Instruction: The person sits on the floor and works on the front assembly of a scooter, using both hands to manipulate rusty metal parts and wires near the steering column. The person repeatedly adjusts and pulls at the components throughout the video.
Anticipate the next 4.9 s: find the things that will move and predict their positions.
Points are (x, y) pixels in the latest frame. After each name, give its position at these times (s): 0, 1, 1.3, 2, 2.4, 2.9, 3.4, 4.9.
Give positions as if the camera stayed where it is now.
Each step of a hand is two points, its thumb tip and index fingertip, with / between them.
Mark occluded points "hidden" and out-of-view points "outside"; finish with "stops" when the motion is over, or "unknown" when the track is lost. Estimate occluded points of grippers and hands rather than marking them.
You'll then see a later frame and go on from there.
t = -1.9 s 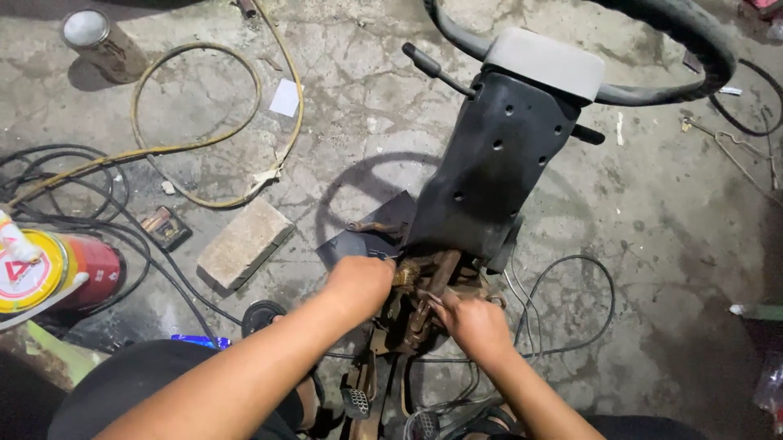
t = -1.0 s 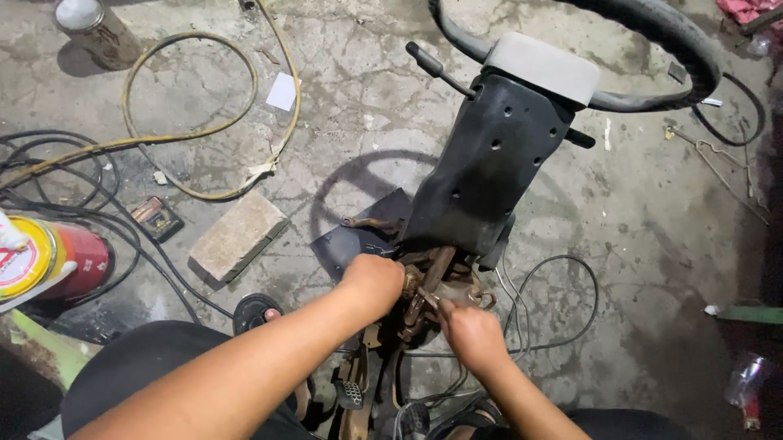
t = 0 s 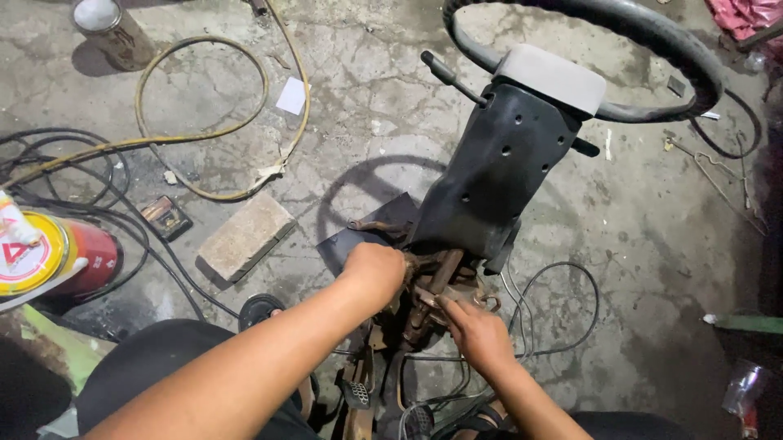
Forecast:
paintbrush with gold ferrule and red-tipped handle: (409, 269) (414, 271) (413, 273) (410, 275) (414, 276) (417, 278) (415, 288) (407, 285)
flat rusty metal scraper: (428, 298) (425, 293) (423, 291) (426, 295) (430, 298) (487, 307) (450, 300) (444, 307)
left hand: (372, 281)/(382, 279) (378, 284)/(387, 278) (375, 282)/(382, 288) (375, 285)/(384, 286) (382, 286)/(392, 282) (382, 286)/(391, 289) (381, 293)/(397, 283) (369, 292)/(391, 273)
right hand: (449, 318)/(441, 298) (440, 312)/(427, 288) (435, 307)/(422, 285) (452, 321)/(434, 293) (457, 317)/(439, 294) (497, 324)/(483, 299) (453, 300)/(443, 313) (447, 315)/(452, 307)

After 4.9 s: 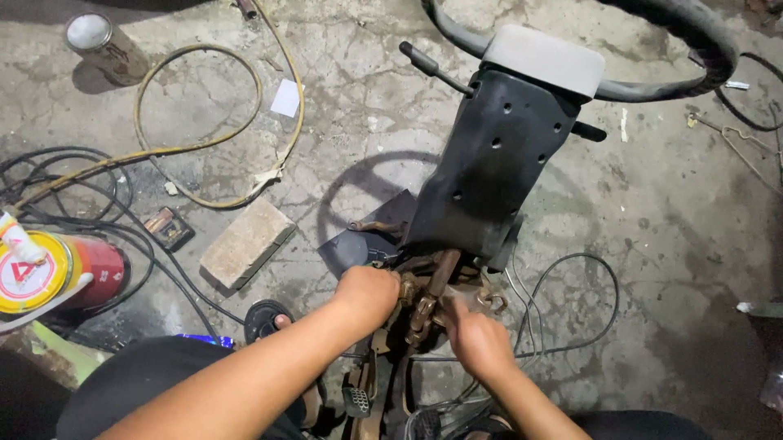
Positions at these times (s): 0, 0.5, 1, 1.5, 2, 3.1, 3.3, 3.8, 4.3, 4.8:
right hand: (449, 318)/(455, 308) (440, 312)/(448, 301) (441, 321)/(452, 314) (443, 318)/(443, 290) (447, 320)/(452, 308) (446, 303)/(455, 284) (451, 305)/(441, 304) (446, 299)/(441, 322) (445, 301)/(442, 317) (444, 296)/(441, 311)

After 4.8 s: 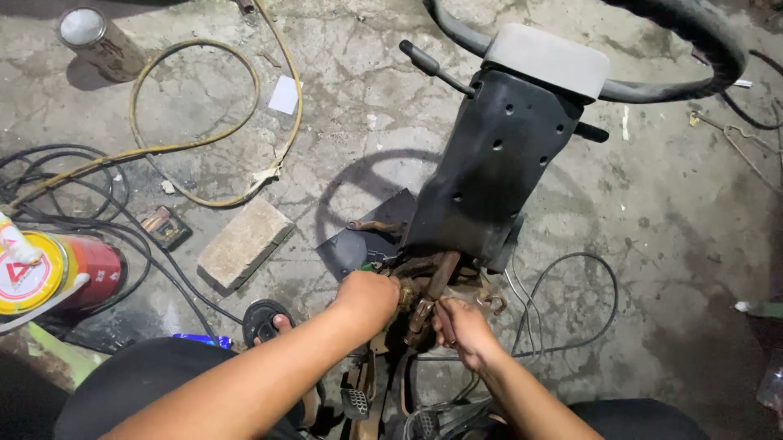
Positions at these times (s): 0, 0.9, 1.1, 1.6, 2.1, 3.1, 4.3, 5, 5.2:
flat rusty metal scraper: (445, 321) (417, 330) (439, 303) (425, 298) (417, 295) (429, 302) (418, 296) (467, 310) (456, 303)
right hand: (444, 298)/(441, 313) (415, 341)/(428, 321) (443, 317)/(459, 316) (434, 315)/(442, 314) (435, 315)/(423, 292) (438, 316)/(425, 296) (433, 316)/(417, 292) (472, 315)/(462, 308) (456, 313)/(452, 305)

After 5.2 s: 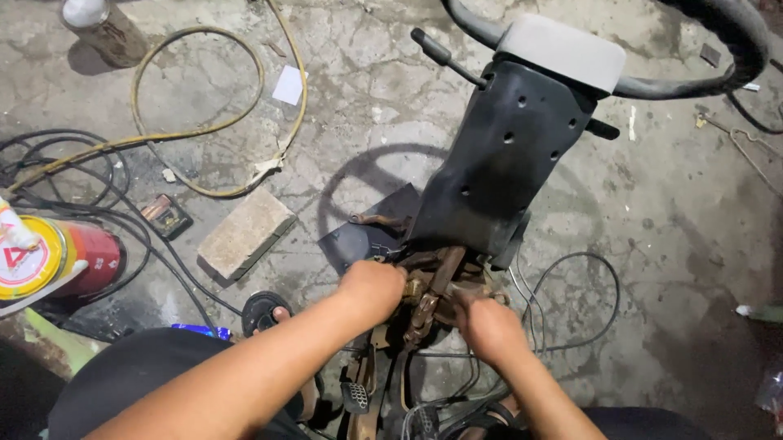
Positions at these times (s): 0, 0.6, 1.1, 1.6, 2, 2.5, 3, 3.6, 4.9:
paintbrush with gold ferrule and red-tipped handle: (411, 285) (412, 288) (408, 284) (405, 284) (400, 283) (457, 235) (504, 299) (503, 278) (522, 325)
flat rusty metal scraper: (459, 298) (447, 310) (452, 285) (463, 274) (460, 267) (449, 290) (455, 266) (424, 231) (463, 260)
left hand: (370, 291)/(396, 272) (368, 295)/(400, 271) (367, 292)/(389, 273) (364, 296)/(386, 273) (361, 292)/(380, 275) (437, 254)/(442, 256) (450, 284)/(447, 276) (421, 242)/(419, 245) (417, 267)/(468, 256)
right hand: (459, 308)/(455, 301) (445, 314)/(451, 313) (461, 300)/(459, 290) (462, 284)/(473, 289) (463, 282)/(476, 286) (454, 299)/(433, 298) (495, 286)/(468, 304) (486, 282)/(484, 292) (529, 348)/(526, 334)

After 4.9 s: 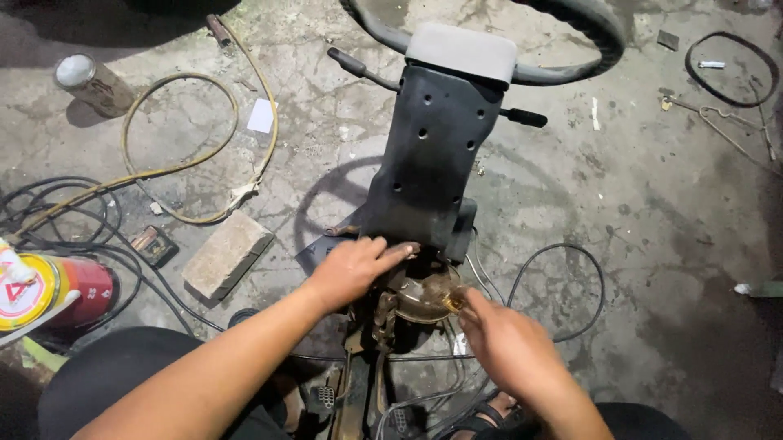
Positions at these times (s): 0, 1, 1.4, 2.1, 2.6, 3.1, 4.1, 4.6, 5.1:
paintbrush with gold ferrule and red-tipped handle: (456, 302) (477, 306) (467, 301) (458, 301) (454, 298) (450, 299) (436, 302) (428, 303) (428, 298)
flat rusty metal scraper: (407, 249) (409, 280) (406, 256) (400, 259) (403, 271) (398, 290) (378, 277) (373, 267) (380, 272)
left hand: (365, 261)/(410, 245) (377, 286)/(410, 276) (363, 266)/(408, 250) (407, 267)/(389, 271) (358, 275)/(409, 265) (366, 298)/(403, 287) (375, 289)/(381, 278) (379, 268)/(376, 269) (385, 273)/(388, 266)
right hand: (463, 323)/(463, 311) (487, 329)/(484, 305) (477, 325)/(477, 304) (467, 322)/(459, 294) (461, 318)/(458, 296) (459, 317)/(457, 299) (443, 322)/(441, 296) (435, 322)/(437, 299) (431, 314)/(432, 294)

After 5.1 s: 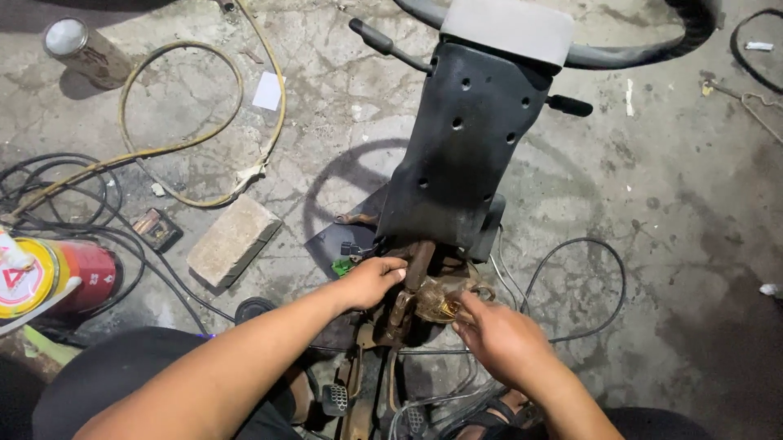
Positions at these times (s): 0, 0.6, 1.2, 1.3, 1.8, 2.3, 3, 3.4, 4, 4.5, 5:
paintbrush with gold ferrule and red-tipped handle: (453, 307) (463, 305) (458, 309) (452, 305) (457, 305) (453, 311) (444, 320) (447, 316) (454, 306) (472, 296) (456, 302)
flat rusty metal scraper: (399, 270) (399, 270) (398, 266) (397, 275) (396, 285) hidden hidden hidden hidden (424, 290) (422, 289)
left hand: (404, 272)/(406, 264) (404, 270)/(407, 266) (397, 267)/(402, 262) (398, 277)/(402, 270) (389, 287)/(398, 280) (360, 310)/(399, 288) (371, 307)/(396, 302) (367, 307)/(395, 302) (375, 315)/(403, 311) (381, 307)/(419, 300) (385, 306)/(405, 296)
right hand: (456, 325)/(456, 301) (469, 325)/(469, 306) (468, 325)/(461, 302) (469, 327)/(461, 307) (470, 320)/(463, 310) (472, 332)/(465, 317) (455, 338)/(455, 322) (458, 335)/(454, 315) (463, 320)/(464, 311) (480, 314)/(477, 293) (466, 318)/(462, 300)

